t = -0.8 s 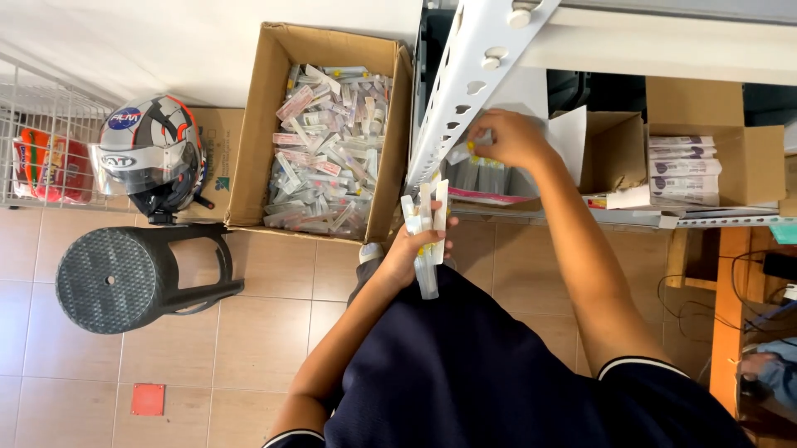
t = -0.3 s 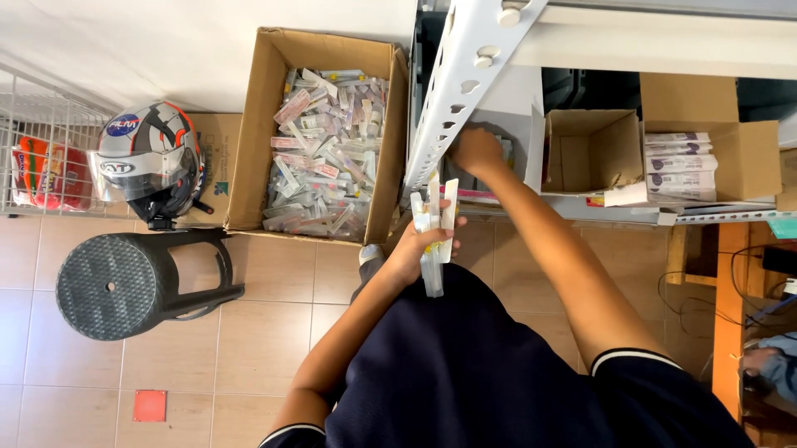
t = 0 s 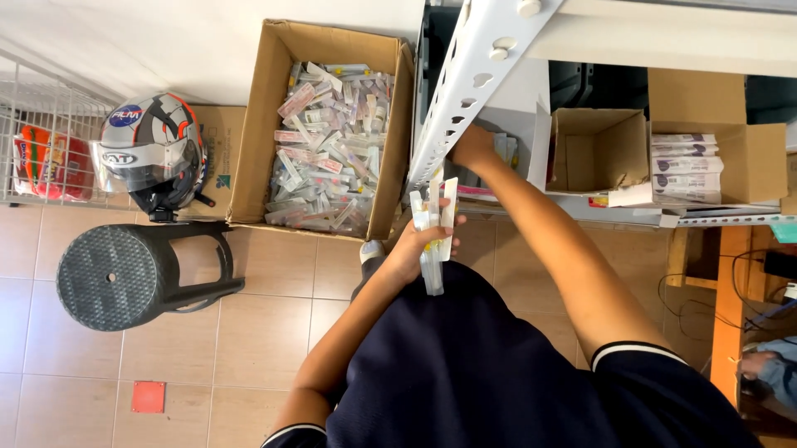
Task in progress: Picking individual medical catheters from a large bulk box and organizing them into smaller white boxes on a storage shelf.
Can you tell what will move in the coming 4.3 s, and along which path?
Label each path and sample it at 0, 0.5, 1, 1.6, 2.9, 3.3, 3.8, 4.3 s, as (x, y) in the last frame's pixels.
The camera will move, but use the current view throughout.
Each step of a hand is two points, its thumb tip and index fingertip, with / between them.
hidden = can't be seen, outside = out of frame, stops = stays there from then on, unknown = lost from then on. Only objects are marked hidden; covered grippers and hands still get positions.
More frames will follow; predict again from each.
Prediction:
bunch of packaged catheters: (432, 233) (429, 232) (453, 229) (472, 210) (458, 215) (458, 221) (455, 218) (460, 229)
white-backed catheter packet: (448, 215) (445, 214) (474, 200) (502, 160) hidden hidden hidden hidden
white-backed catheter packet: hidden hidden hidden hidden (498, 188) (512, 166) hidden hidden
white-backed catheter packet: hidden hidden hidden hidden (463, 191) (467, 201) (479, 191) (515, 133)
left hand: (447, 234)/(449, 202) (445, 233)/(446, 202) (474, 234)/(475, 193) (494, 218)/(503, 169) (476, 206)/(475, 188) (470, 209)/(471, 200) (483, 202)/(469, 190) (473, 194)/(475, 197)
right hand: (441, 145)/(447, 127) (457, 147)/(451, 134) (479, 177)/(482, 185) (509, 140)/(491, 131) (510, 173)/(506, 170) (507, 146)/(530, 143) (513, 140)/(489, 158) (522, 133)/(517, 128)

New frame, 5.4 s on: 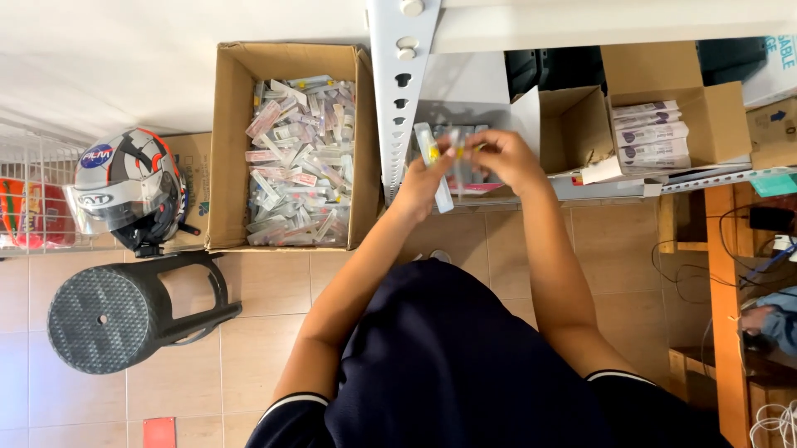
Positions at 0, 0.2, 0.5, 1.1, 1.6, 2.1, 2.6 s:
bunch of packaged catheters: (433, 167) (431, 168) (413, 211) (420, 219) (445, 145) (440, 143) hidden
packaged catheter with yellow hub: (458, 162) (475, 130) (469, 146) hidden hidden hidden hidden
left hand: (449, 151)/(452, 136) (448, 156)/(451, 147) (433, 199)/(436, 196) (417, 194)/(435, 199) (444, 126)/(446, 124) (440, 119)/(440, 128) (423, 138)/(424, 132)
right hand: (465, 156)/(462, 150) (477, 119)/(480, 118) (465, 140)/(477, 138) (433, 165)/(439, 160) (454, 146)/(456, 145) (480, 141)/(486, 136) (479, 164)/(492, 166)

